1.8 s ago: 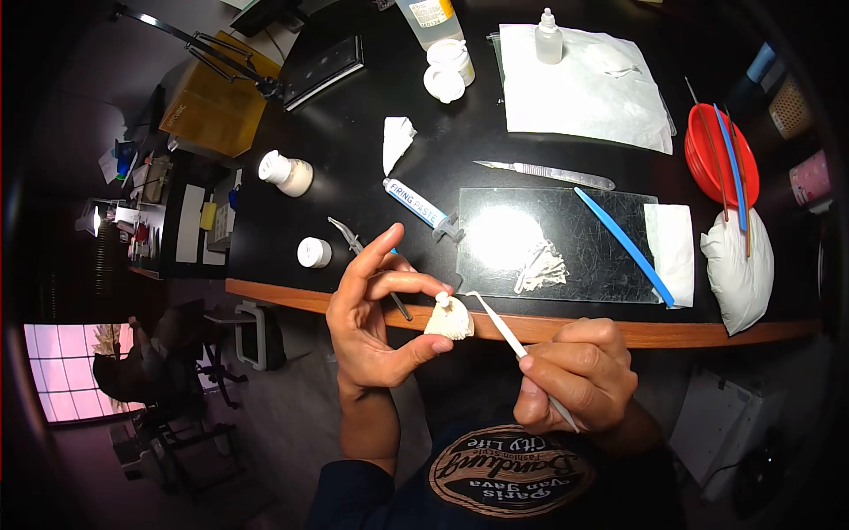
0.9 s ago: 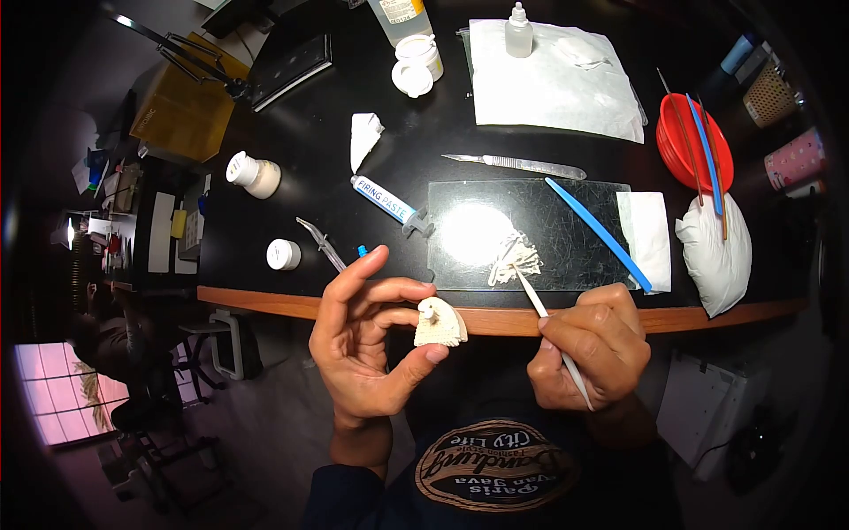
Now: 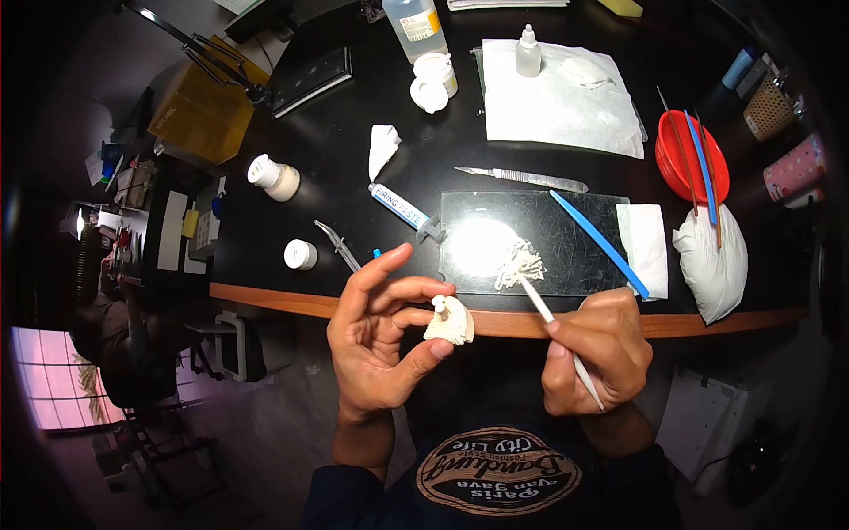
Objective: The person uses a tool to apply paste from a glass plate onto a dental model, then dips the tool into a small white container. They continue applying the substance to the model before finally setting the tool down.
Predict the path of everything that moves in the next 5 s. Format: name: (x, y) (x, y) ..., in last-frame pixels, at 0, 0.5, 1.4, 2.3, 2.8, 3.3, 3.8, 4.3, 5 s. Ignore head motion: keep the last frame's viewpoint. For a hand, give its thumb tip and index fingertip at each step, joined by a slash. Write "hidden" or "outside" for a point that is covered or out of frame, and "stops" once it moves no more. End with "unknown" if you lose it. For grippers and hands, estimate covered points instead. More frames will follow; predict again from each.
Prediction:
white dental applicator tool: (557, 334) (524, 350) (521, 350) (542, 350) (527, 359) stops
left hand: (449, 340)/(396, 243) (448, 327)/(421, 235) stops
right hand: (557, 340)/(554, 327) (517, 385)/(528, 361) (510, 377)/(520, 358) (537, 368)/(541, 359) (521, 394)/(528, 372) stops

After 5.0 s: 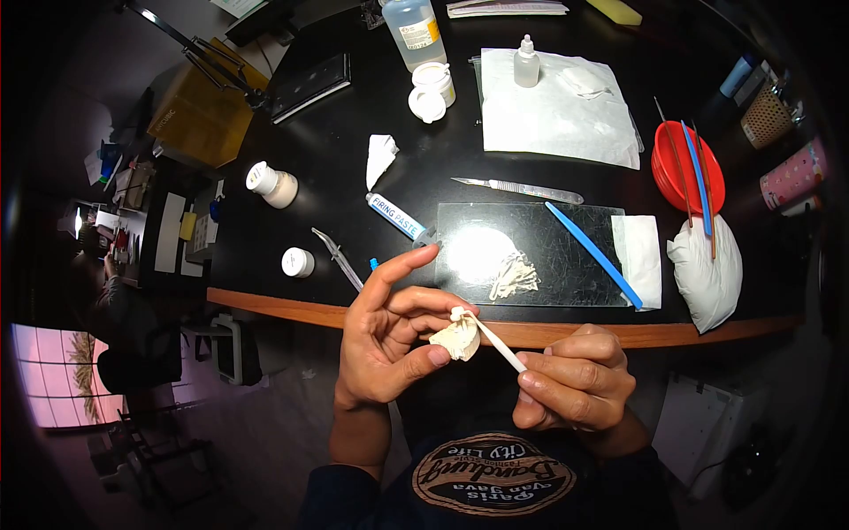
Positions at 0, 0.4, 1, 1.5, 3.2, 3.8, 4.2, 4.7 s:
white dental applicator tool: (520, 368) (524, 367) (520, 368) (519, 367) (551, 343) (543, 355) (521, 371) (517, 375)
right hand: (510, 403)/(520, 380) (512, 402)/(521, 376) (509, 410)/(519, 381) (511, 404)/(519, 379) (547, 349)/(544, 336) (538, 366)/(538, 356) (514, 393)/(521, 379) (513, 396)/(518, 384)

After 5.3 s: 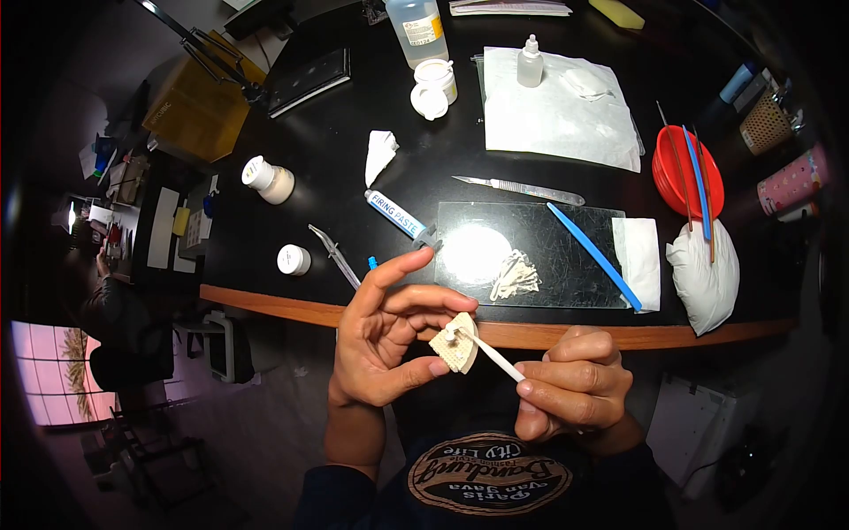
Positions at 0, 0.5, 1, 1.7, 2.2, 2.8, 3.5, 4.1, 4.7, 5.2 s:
white dental applicator tool: (519, 378) (520, 376) (522, 374) (527, 373) (549, 342) (540, 374) (523, 378) (527, 380) (522, 379) (518, 383)
right hand: (508, 407)/(518, 388) (511, 401)/(519, 385) (515, 398)/(523, 383) (522, 386)/(526, 381) (545, 349)/(542, 338) (535, 387)/(539, 383) (512, 400)/(521, 386) (520, 395)/(523, 390) (508, 406)/(518, 388) (506, 421)/(517, 394)

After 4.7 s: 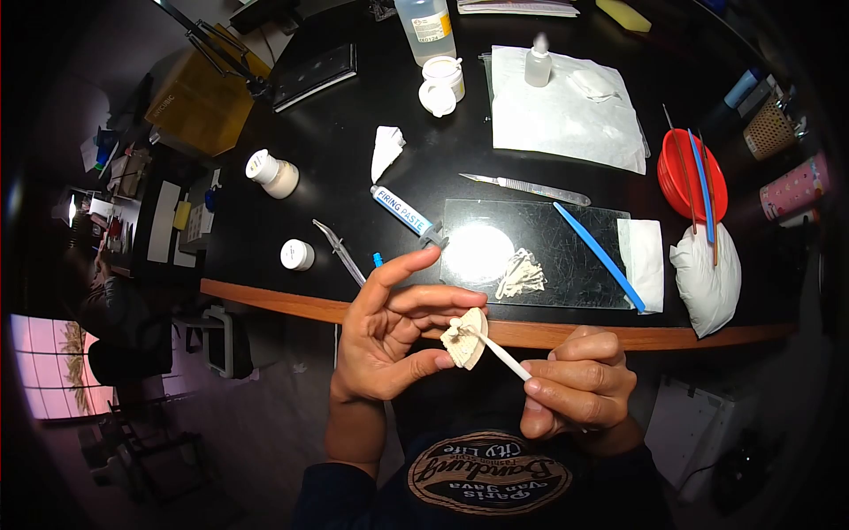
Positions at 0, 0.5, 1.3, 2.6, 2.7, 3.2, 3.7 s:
cream wedge-shaped dental model with crown: (466, 338) (466, 337) (465, 338) (469, 341) (474, 336) (470, 347) (396, 402)
white dental applicator tool: (528, 378) (524, 382) (524, 379) (553, 362) (571, 348) (587, 289) (581, 285)
left hand: (453, 360)/(421, 238) (453, 359)/(422, 240) (454, 360)/(421, 239) (468, 369)/(428, 241) (474, 366)/(431, 241) (474, 367)/(425, 263) (406, 418)/(337, 348)
right hand: (514, 404)/(524, 387) (512, 420)/(523, 393) (512, 407)/(522, 388) (554, 373)/(553, 368) (571, 359)/(574, 349) (569, 327)/(588, 291) (546, 348)/(578, 289)

